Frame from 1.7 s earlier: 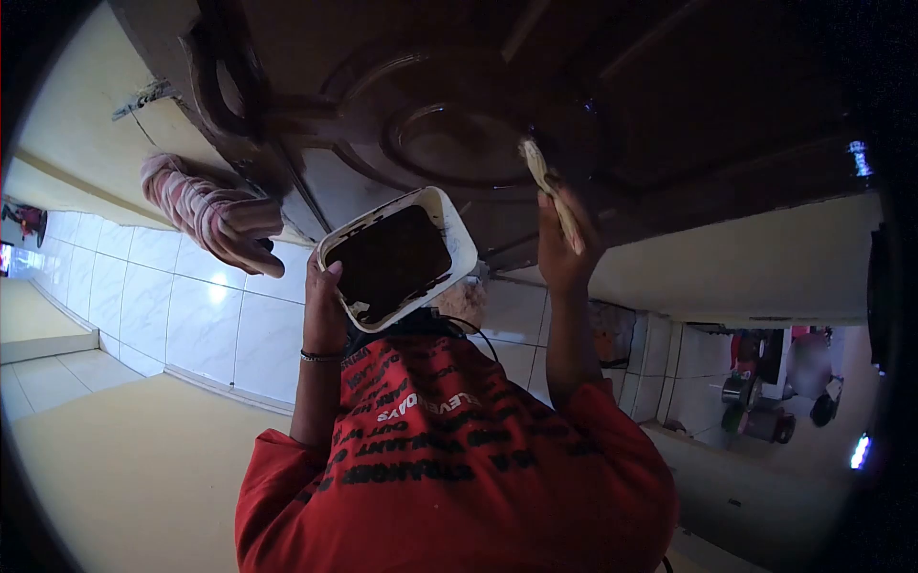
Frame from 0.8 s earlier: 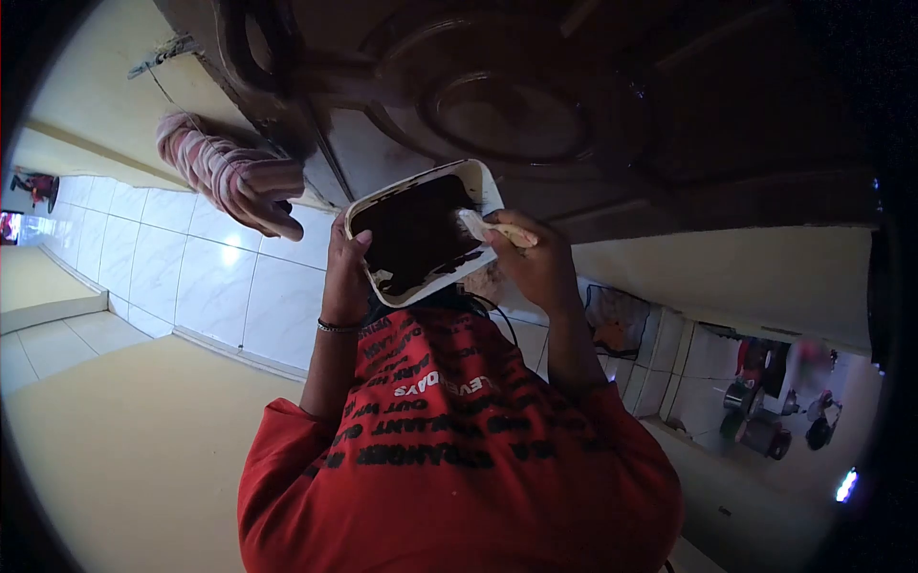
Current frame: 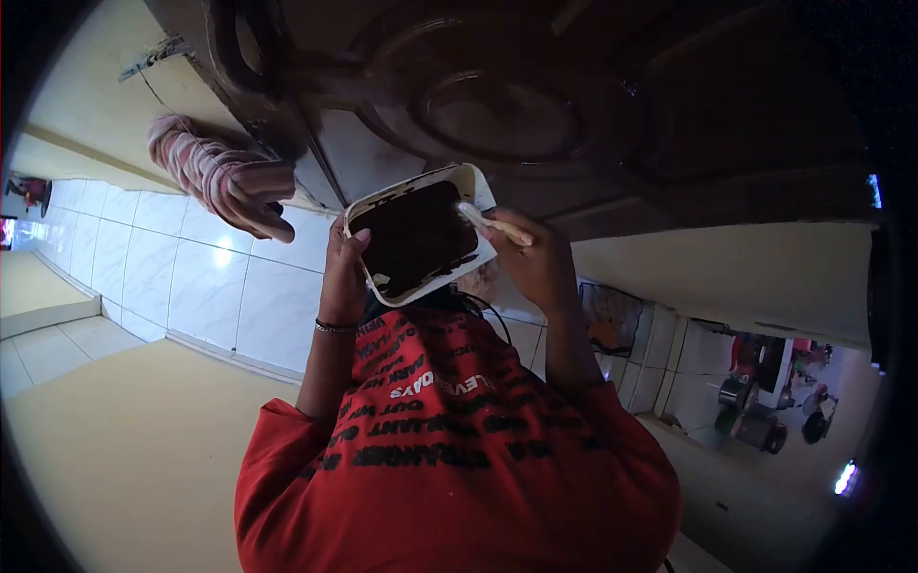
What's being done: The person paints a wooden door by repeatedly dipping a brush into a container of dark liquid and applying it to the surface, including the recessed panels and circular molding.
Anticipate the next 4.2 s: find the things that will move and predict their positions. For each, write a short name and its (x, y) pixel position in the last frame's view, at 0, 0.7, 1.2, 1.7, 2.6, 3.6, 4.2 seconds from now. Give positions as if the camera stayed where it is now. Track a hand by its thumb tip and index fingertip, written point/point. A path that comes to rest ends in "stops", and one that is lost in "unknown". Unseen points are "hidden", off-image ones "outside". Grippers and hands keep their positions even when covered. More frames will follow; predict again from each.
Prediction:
paintbrush with pale handle: (488, 223) (467, 252) (480, 244) (540, 162) (541, 181) (573, 187) (558, 184)
right hand: (485, 231)/(492, 216) (469, 255)/(470, 237) (482, 258)/(484, 241) (542, 182)/(547, 168) (544, 198)/(551, 183) (577, 203)/(586, 191) (558, 201)/(563, 188)

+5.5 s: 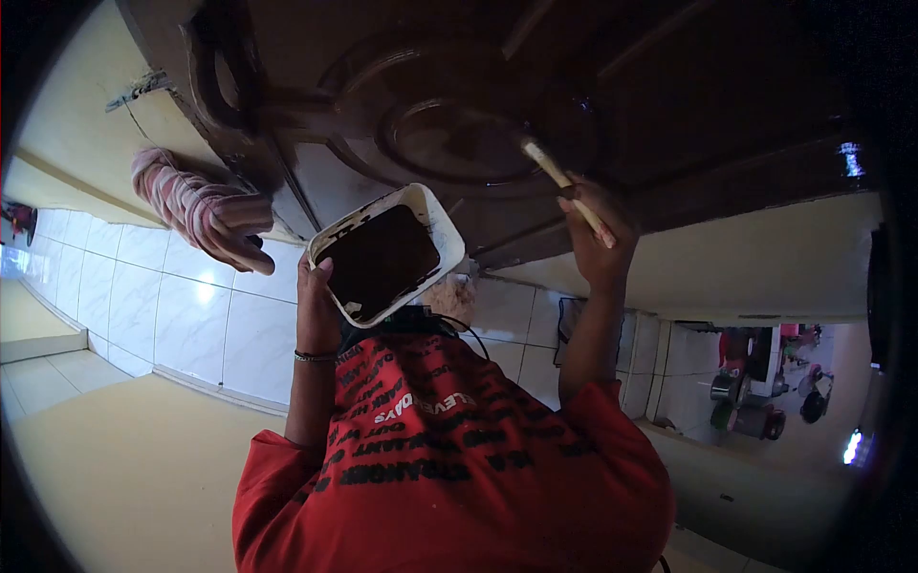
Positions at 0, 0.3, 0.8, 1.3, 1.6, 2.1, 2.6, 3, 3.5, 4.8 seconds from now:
white plastic paint tub: (386, 256) (382, 257) (367, 256) (365, 255) (364, 253) (356, 253) stops
paintbrush with pale handle: (562, 183) (511, 177) (497, 169) (482, 167) (522, 156) (508, 147) (480, 143) (466, 133) (465, 147) (439, 169)
left hand: (326, 259)/(330, 238) (322, 262)/(326, 240) (306, 266)/(311, 241) (304, 264)/(310, 239) (303, 264)/(307, 240) (296, 265)/(301, 240) stops
right hand: (560, 198)/(570, 183) (512, 195)/(517, 178) (501, 184)/(505, 169) (483, 183)/(486, 168) (521, 174)/(528, 157) (503, 166)/(508, 149) (478, 161)/(480, 145) (462, 155)/(465, 138) (463, 169)/(467, 152) (447, 188)/(450, 170)

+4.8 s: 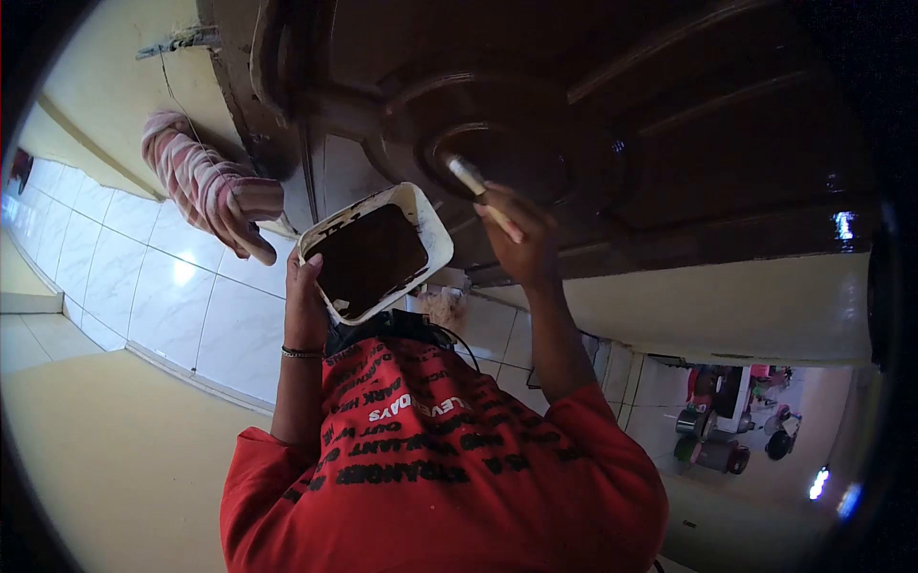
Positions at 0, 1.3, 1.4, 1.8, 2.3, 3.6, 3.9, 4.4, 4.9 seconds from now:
white plastic paint tub: (374, 254) (383, 254) (384, 254) (388, 256) (421, 268) (411, 270) (406, 273) (397, 273) (398, 271)
paintbrush with pale handle: (479, 189) (479, 179) (515, 170) (458, 256) (468, 265) (504, 211) (510, 217) (520, 218) (529, 228)
right hand: (483, 208)/(490, 193) (478, 195)/(485, 183) (511, 190)/(522, 180) (461, 271)/(464, 253) (468, 269)/(471, 259) (497, 228)/(505, 212) (505, 234)/(512, 218) (516, 235)/(523, 222) (527, 244)/(533, 232)

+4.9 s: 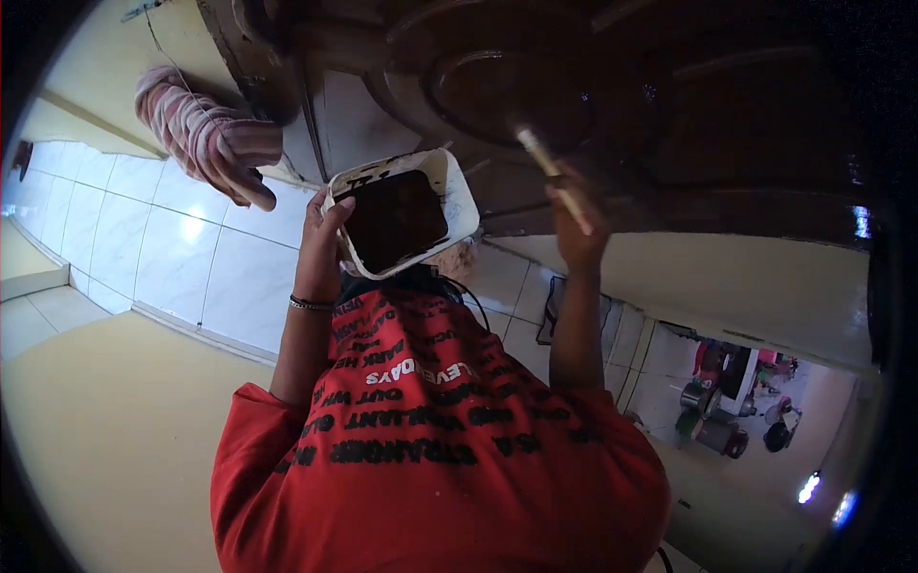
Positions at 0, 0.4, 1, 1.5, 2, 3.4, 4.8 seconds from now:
white plastic paint tub: (403, 213) (408, 213) (412, 212) (410, 211) (403, 207) (484, 291) (524, 300)
paintbrush with pale handle: (551, 172) (592, 169) (560, 170) (467, 219) (450, 246) (547, 318) (549, 307)
left hand: (347, 199)/(340, 185) (354, 199)/(347, 184) (359, 197)/(353, 184) (363, 194)/(360, 178) (350, 183)/(363, 167) (448, 297)/(445, 271) (496, 301)/(484, 269)
right hand: (548, 189)/(555, 176) (578, 189)/(589, 176) (561, 187)/(572, 176) (462, 237)/(471, 218) (452, 253)/(457, 241) (552, 346)/(533, 338) (542, 319)/(547, 292)

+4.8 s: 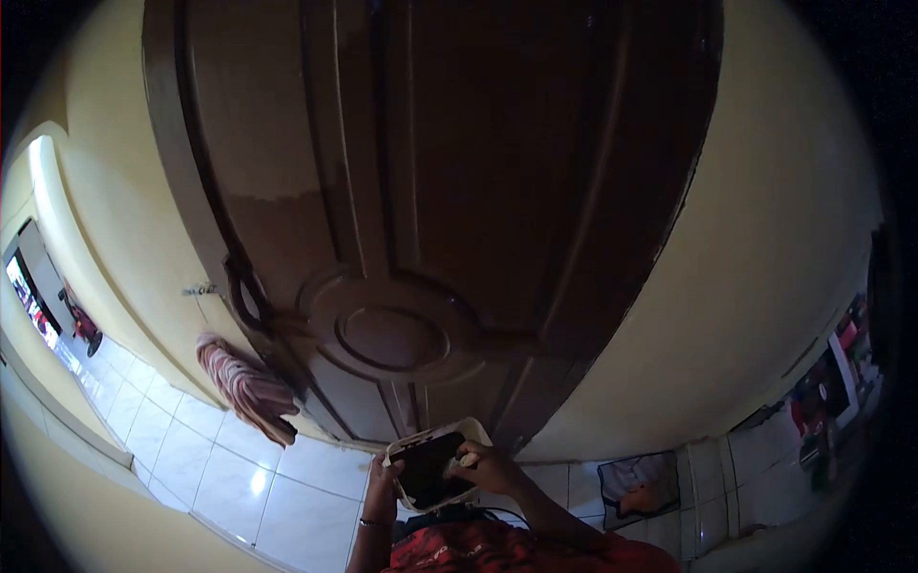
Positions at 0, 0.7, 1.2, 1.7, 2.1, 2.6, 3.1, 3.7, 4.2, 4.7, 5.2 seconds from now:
white plastic paint tub: (435, 464) (438, 459) (439, 465) (439, 468) (444, 474) (458, 474) (457, 473) (452, 466) (446, 458) (440, 462) (404, 444)
paintbrush with pale handle: (459, 464) (467, 459) (455, 461) (469, 452) (457, 463) (452, 477) (455, 472) (481, 455) (510, 436) (486, 460) (433, 447)
left hand: (398, 462)/(397, 448) (403, 455)/(402, 440) (402, 460)/(404, 444) (396, 461)/(398, 447) (406, 466)/(402, 448) (423, 467)/(419, 449) (413, 463)/(415, 446) (412, 457)/(412, 442) (405, 457)/(405, 439) (401, 461)/(397, 446) (367, 440)/(363, 429)
right hand: (450, 473)/(458, 455) (453, 469)/(461, 457) (448, 465)/(456, 457) (463, 453)/(468, 444) (454, 470)/(458, 457) (455, 489)/(453, 474) (457, 484)/(454, 469) (476, 462)/(482, 450) (529, 425)/(520, 431) (486, 454)/(488, 462) (425, 447)/(433, 446)

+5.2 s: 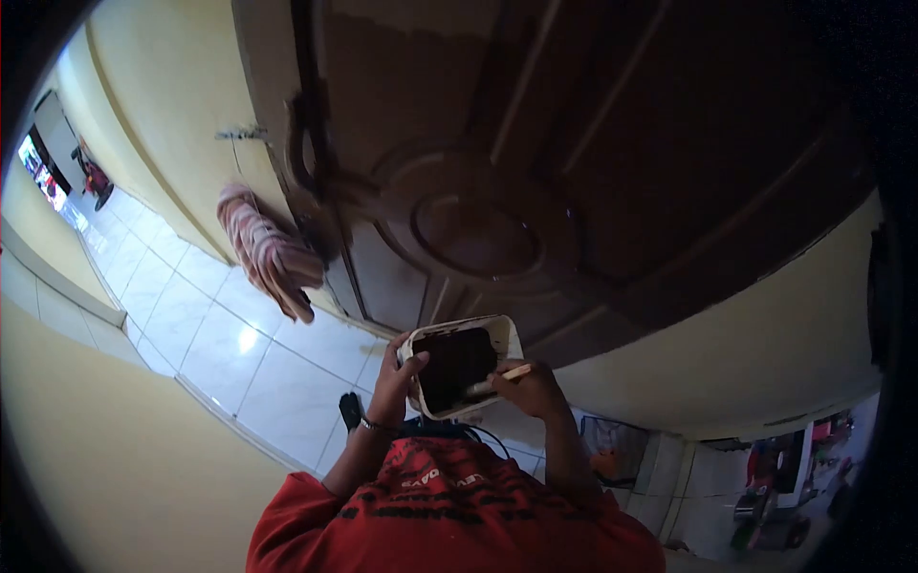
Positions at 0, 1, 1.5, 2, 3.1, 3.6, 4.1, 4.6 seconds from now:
white plastic paint tub: (462, 367) (383, 242) (384, 259) (386, 261) (395, 272) (402, 273) (406, 271) (409, 271)
paintbrush with pale handle: (495, 380) (495, 154) hidden hidden outside hidden hidden hidden
left hand: (425, 356)/(414, 336) (315, 219)/(342, 208) (313, 237)/(341, 226) (316, 238)/(344, 230) (321, 245)/(356, 242) (331, 246)/(365, 241) (342, 245)/(371, 239) (345, 245)/(374, 240)
right hand: (489, 379)/(494, 377) (518, 153)/(506, 156) unknown

